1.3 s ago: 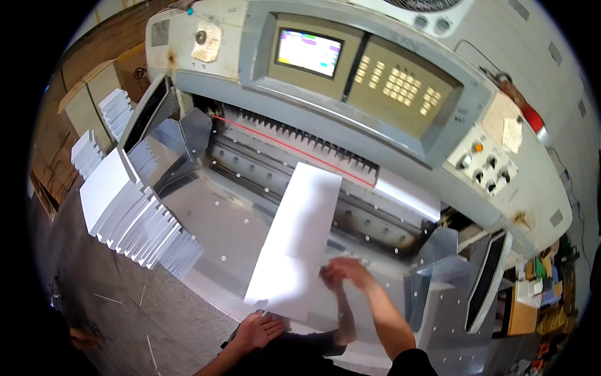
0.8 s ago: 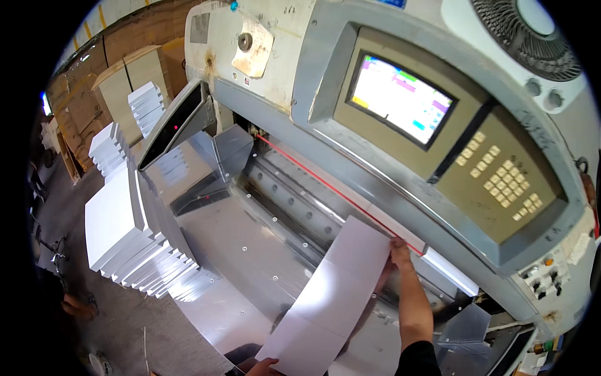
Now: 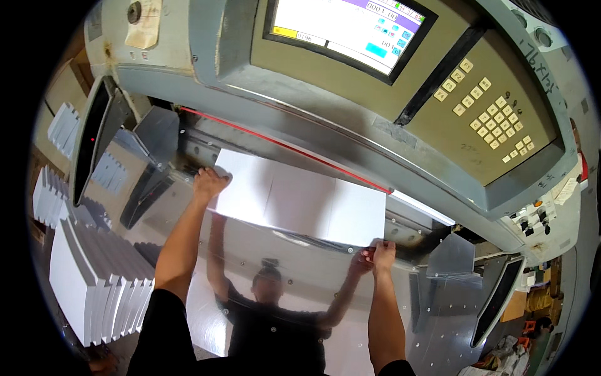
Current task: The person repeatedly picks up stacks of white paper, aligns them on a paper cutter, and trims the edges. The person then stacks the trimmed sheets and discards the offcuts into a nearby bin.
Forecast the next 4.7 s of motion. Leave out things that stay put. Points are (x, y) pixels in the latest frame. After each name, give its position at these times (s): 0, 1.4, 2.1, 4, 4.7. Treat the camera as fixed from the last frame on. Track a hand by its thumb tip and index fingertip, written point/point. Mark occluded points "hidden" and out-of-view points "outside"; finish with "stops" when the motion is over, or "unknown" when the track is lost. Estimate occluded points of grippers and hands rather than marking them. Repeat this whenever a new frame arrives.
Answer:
long white paper stack: (300, 199) (307, 170) (311, 154) (312, 157) (312, 159)
left hand: (226, 178)/(207, 171) (241, 145)/(238, 145) (259, 136)/(255, 133) (279, 139)/(283, 149) (275, 144)/(281, 152)
right hand: (379, 242)/(380, 243) (370, 202)/(360, 210) (380, 183)/(370, 188) (333, 285)/(330, 288) (334, 285)/(332, 287)

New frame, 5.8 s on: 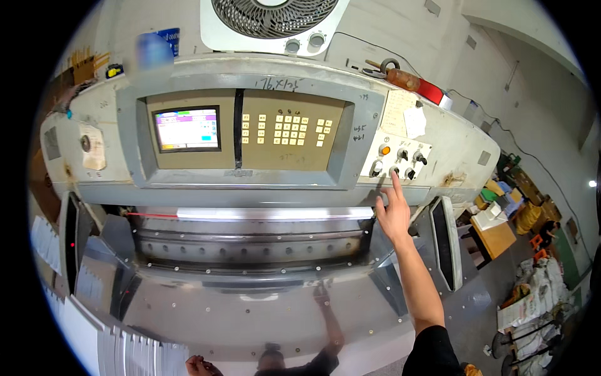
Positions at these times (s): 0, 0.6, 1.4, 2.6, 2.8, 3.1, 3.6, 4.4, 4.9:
left hand: (197, 359)/(198, 357) outside (161, 366)/(169, 373) (171, 366)/(177, 374) (171, 366)/(177, 374) (167, 368)/(170, 375) stops
right hand: (382, 198)/(385, 192) (363, 234)/(367, 227) (365, 360)/(355, 361) (351, 338)/(349, 345) (353, 340)/(350, 347) (362, 347)/(356, 354) (362, 357)/(353, 365) stops

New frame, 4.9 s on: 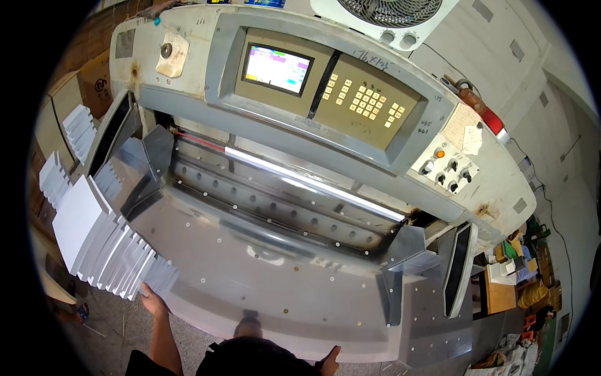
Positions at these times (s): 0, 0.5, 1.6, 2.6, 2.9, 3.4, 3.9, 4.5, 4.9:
bunch of white paper offcut strips: hidden hidden hidden hidden hidden (285, 177) (265, 181) (260, 180) (253, 182)
left hand: (144, 282)/(145, 288) (145, 281)/(147, 290) (140, 278)/(146, 288) (202, 312)/(185, 306) (210, 315)/(194, 305) (243, 194)/(241, 182) (250, 174)/(247, 169) (244, 175)/(244, 172) (250, 178)/(249, 178)
right hand: (337, 349)/(322, 355) (338, 347)/(322, 354) (332, 347)/(316, 354) (404, 199)/(412, 196) (402, 203)/(407, 199) (327, 290)/(330, 291) (327, 278)/(326, 282) stops

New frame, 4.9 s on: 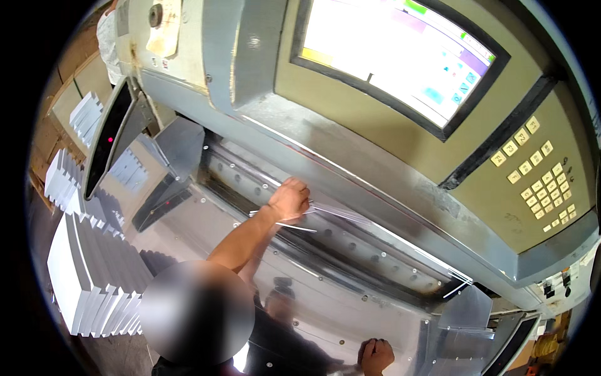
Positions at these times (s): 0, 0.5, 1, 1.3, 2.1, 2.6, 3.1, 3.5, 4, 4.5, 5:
bunch of white paper offcut strips: (308, 209) (305, 207) (297, 207) (299, 209) (328, 224) (349, 232) (376, 243) (377, 243) (378, 244) (382, 246) (387, 249)
left hand: (305, 203)/(304, 201) (306, 198)/(304, 197) (345, 218)/(342, 216) (356, 234)/(352, 232) (418, 276)/(413, 274) (446, 283)/(442, 279) (455, 288)/(453, 280) (454, 288)/(456, 276) (453, 286)/(449, 280) (455, 290)/(451, 287) (452, 293)/(457, 280)
right hand: (373, 342)/(370, 345) (372, 341)/(372, 348) (372, 341)/(371, 348) (371, 341)/(370, 348) (367, 341)/(367, 348) (357, 348)/(358, 352) outside outside outside outside outside

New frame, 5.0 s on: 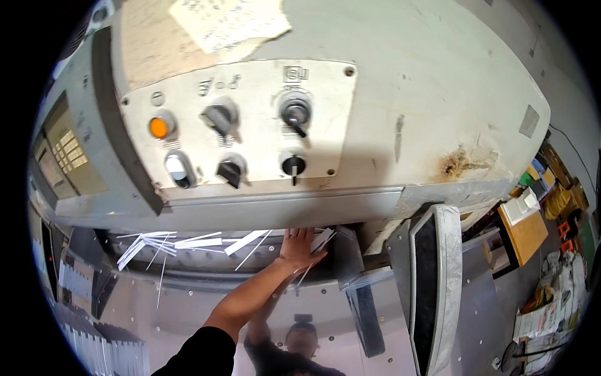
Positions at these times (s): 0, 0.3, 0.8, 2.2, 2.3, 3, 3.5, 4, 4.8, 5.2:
bunch of white paper offcut strips: (195, 243) (197, 241) (188, 243) (159, 255) (158, 260) (156, 309) (165, 341) (194, 340) (261, 371) (242, 343)
left hand: (320, 247)/(316, 230) (317, 279)/(313, 268) (252, 248)/(246, 239) (171, 250)/(152, 239) (170, 256)/(153, 244) (171, 336)/(150, 313) (179, 347)/(176, 336) (156, 333)/(146, 319) (174, 362)/(174, 359) (232, 375)/(219, 365)
right hand: outside outside (289, 375)/outside (222, 324)/(223, 308) (229, 337)/(233, 324) (175, 307)/(179, 305) (212, 278)/(212, 274) (199, 351)/(203, 333) (263, 370)/(267, 361) (252, 355)/(264, 351)

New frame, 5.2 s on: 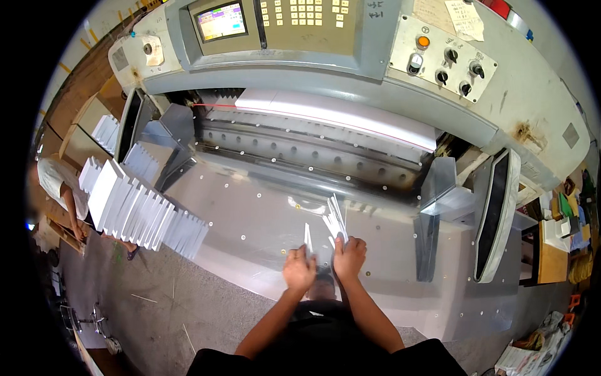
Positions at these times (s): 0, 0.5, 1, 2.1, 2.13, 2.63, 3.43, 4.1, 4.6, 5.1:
bunch of white paper offcut strips: (336, 226) (339, 248) (370, 276) (363, 272) (363, 272) (354, 283) (392, 367) hidden outside hidden
left hand: (312, 256)/(302, 246) (337, 265)/(336, 249) (360, 288)/(367, 271) (354, 281)/(347, 266) (353, 280)/(346, 265) (359, 306)/(368, 281) outside (292, 339)/(290, 332) (281, 347)/(285, 348) (273, 351)/(274, 349)
right hand: (340, 240)/(351, 239) (367, 273)/(353, 278) (407, 298)/(419, 296) (381, 282)/(390, 274) (385, 286)/(395, 278) (348, 317)/(337, 313) (386, 363)/(383, 361) unknown

